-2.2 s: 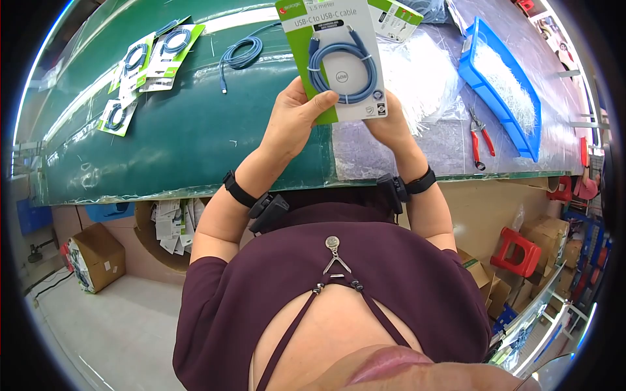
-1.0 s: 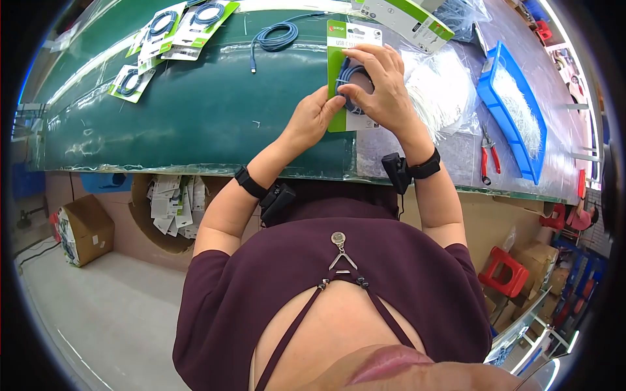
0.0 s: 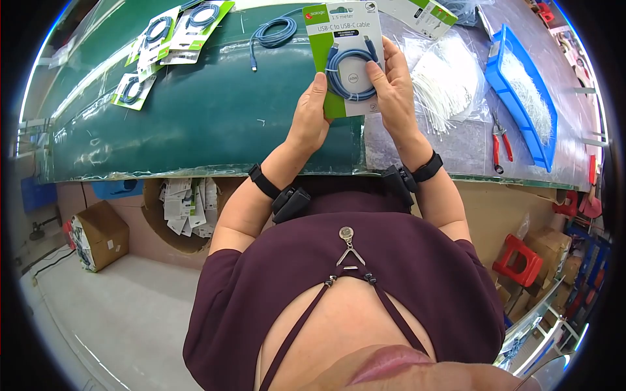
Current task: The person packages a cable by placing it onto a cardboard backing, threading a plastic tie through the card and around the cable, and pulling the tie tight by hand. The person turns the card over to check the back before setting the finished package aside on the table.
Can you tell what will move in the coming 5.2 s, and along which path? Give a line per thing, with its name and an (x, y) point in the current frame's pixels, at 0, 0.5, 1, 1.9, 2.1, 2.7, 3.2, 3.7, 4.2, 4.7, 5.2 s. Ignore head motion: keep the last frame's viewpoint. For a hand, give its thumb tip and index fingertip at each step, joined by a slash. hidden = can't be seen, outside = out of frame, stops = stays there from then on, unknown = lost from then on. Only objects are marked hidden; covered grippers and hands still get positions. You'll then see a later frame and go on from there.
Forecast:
green and white card with tied blue cable: (346, 61) (348, 48) (340, 58) (331, 61) (334, 54) (338, 63) (349, 63) (348, 74) (351, 85) (354, 66) (339, 55)
left hand: (320, 73)/(343, 69) (339, 88)/(347, 77) (300, 63)/(317, 61) (309, 47)/(322, 40) (312, 46)/(326, 39) (317, 56)/(325, 48) (316, 64)/(315, 56) (328, 89)/(333, 80) (329, 103)/(336, 99) (334, 85)/(335, 77) (338, 80)/(332, 66)
right hand: (369, 62)/(374, 39) (370, 49)/(377, 25) (360, 60)/(366, 36) (352, 77)/(362, 55) (337, 93)/(345, 75) (343, 101)/(347, 89) (353, 101)/(359, 90) (353, 108)/(357, 97) (358, 115)/(359, 103) (364, 98)/(361, 85) (361, 94)/(359, 78)

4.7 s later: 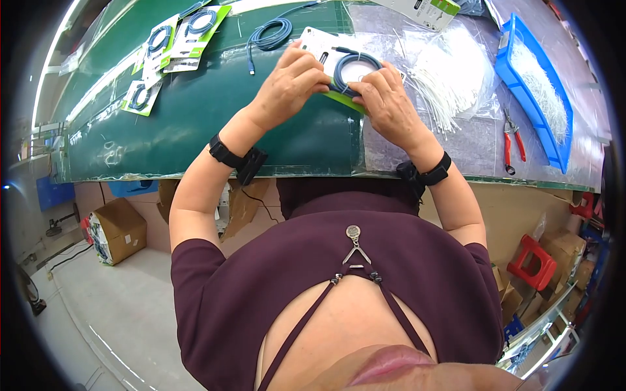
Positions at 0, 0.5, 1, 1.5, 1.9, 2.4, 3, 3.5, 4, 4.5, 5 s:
green and white card with tied blue cable: (341, 66) (325, 57) (329, 71) (304, 56) (278, 49) (304, 56) (172, 40) (155, 38) (151, 48) stops
coiled blue USB cable: (271, 34) (271, 34) (271, 34) (271, 34) (271, 34) (271, 34) (271, 34) (271, 34) (270, 34) (280, 25) (321, 43)
green and white backing card: (421, 9) (421, 9) (421, 9) (421, 9) (421, 9) (421, 9) (421, 9) (421, 9) outside (377, 32) (361, 81)
left hand: (324, 88)/(323, 79) (327, 82)/(322, 68) (320, 85)/(320, 68) (295, 69)/(299, 55) (286, 74)/(280, 64) (305, 83)/(297, 71) (174, 58)/(165, 53) (164, 42)/(143, 37) (257, 35)/(253, 26) (270, 28)/(273, 18) (305, 47)/(312, 25)
right hand: (357, 99)/(352, 85) (350, 96)/(346, 80) (355, 61)/(353, 62) (332, 64)/(327, 55) (325, 53)/(322, 38) (352, 88)/(327, 80) (353, 102)/(342, 92) (381, 51)/(387, 29) outside (402, 19)/(402, 12) outside

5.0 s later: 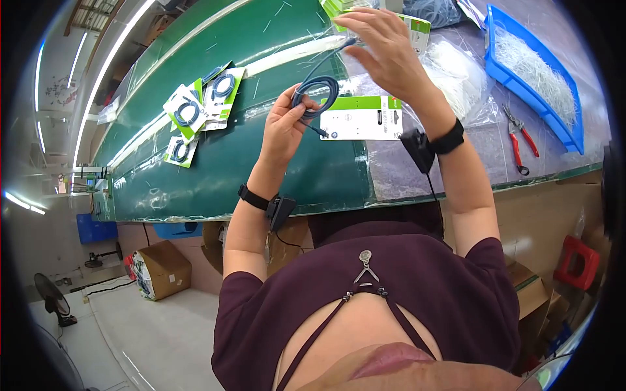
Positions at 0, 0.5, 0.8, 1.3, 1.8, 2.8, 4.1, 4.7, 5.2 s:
coiled blue USB cable: (316, 96) (326, 105) (327, 107) (328, 106) (333, 96) (332, 113) (338, 103) (346, 119) (346, 134)
left hand: (299, 103)/(302, 84) (301, 100)/(310, 94) (307, 100)/(314, 98) (306, 94)/(313, 93) (303, 98)/(314, 95) (300, 102)/(316, 96) (297, 105)/(324, 98) (301, 113)/(337, 116) (312, 117)/(335, 118)
right hand: (356, 41)/(346, 23) (341, 76)/(337, 74) (334, 75)/(333, 74) (327, 81)/(322, 77) (336, 74)/(329, 70) (333, 90)/(319, 94) (350, 116)/(342, 111) (361, 121)/(357, 133) (361, 122)/(352, 135)

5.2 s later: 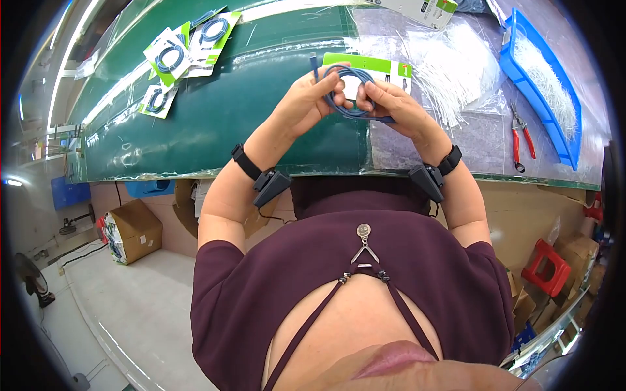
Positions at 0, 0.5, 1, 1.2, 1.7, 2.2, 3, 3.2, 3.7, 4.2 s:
coiled blue USB cable: (351, 93) (362, 92) (363, 105) (361, 101) (363, 103) (375, 85) (334, 134) (334, 131) (343, 118) (355, 92)
green and white backing card: (368, 77) (368, 77) (368, 77) (368, 77) (368, 77) (354, 105) (326, 152) (328, 147) (328, 156) (360, 111)
left hand: (321, 67)/(346, 73) (333, 73)/(352, 90) (357, 98)/(358, 117) (345, 88)/(355, 105) (338, 78)/(347, 97) (326, 145)/(317, 118) (304, 163)/(322, 163) (315, 156)/(332, 158) (318, 169)/(318, 158) (350, 106)/(340, 91)
right hand: (376, 81)/(362, 94) (384, 84)/(361, 86) (370, 84)/(369, 106) (379, 80)/(370, 101) (378, 97)/(369, 105) (383, 98)/(376, 98) (350, 150)/(343, 144) (350, 150)/(344, 144) (360, 139)/(354, 135) (388, 111)/(395, 92)

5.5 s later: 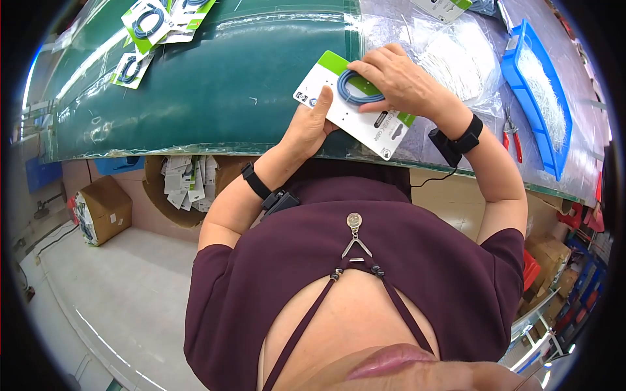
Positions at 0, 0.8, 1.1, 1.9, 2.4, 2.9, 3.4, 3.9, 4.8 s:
coiled blue USB cable: (361, 85) (368, 87) (368, 83) (367, 72) (349, 57) (365, 47) (398, 21) (398, 27) (400, 31)
green and white backing card: (356, 105) (375, 83) (373, 87) (370, 77) (362, 71) (382, 62) (416, 35) (416, 41) (418, 42)
white plastic zip tie: hidden hidden hidden hidden hidden (448, 90) (411, 67) (413, 70) (411, 73)
left hand: (336, 91)/(340, 80) (357, 89)/(369, 82) (358, 89)/(363, 81) (361, 81)/(363, 69) (347, 70)/(344, 55) (361, 58)/(361, 46) (383, 28)/(394, 28) (383, 33)/(393, 32) (382, 36)/(401, 40)
right hand: (365, 108)/(349, 65) (364, 104)/(374, 71) (372, 100)/(379, 76) (379, 100)/(381, 89) (438, 96)/(444, 94) (451, 94)/(454, 93) (424, 82)/(427, 75) (420, 76)/(423, 69) (416, 78)/(420, 70)

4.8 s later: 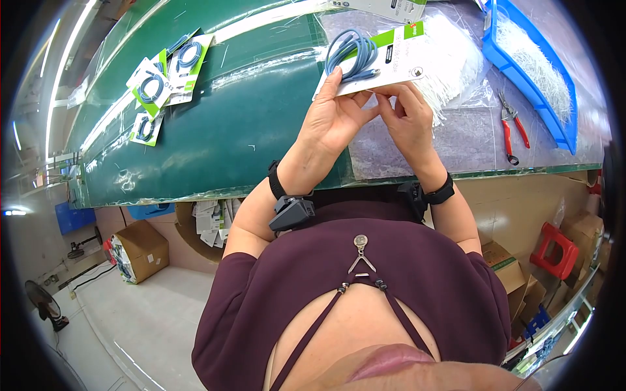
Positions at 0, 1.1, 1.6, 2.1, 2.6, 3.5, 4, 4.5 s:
coiled blue USB cable: (351, 56) (319, 32) (319, 32) (321, 34) (321, 36) (357, 64) (348, 69) (347, 72)
green and white backing card: (372, 61) (331, 42) (332, 42) (334, 43) (335, 44) (380, 73) (360, 67) (353, 71)
white plastic zip tie: (373, 94) (345, 84) (344, 86) (345, 85) (344, 88) (363, 110) stops
left hand: (335, 68)/(355, 64) (313, 64)/(325, 57) (313, 66)/(326, 58) (315, 66)/(327, 58) (314, 67)/(327, 60) (350, 80)/(360, 77) (339, 87)/(350, 80) (334, 88)/(346, 78)
right hand: (380, 96)/(379, 88) (368, 99)/(369, 94) (369, 101)/(368, 94) (371, 100)/(369, 94) (369, 101)/(368, 96) (381, 98)/(383, 81) (379, 97)/(372, 83) (372, 102)/(360, 89)

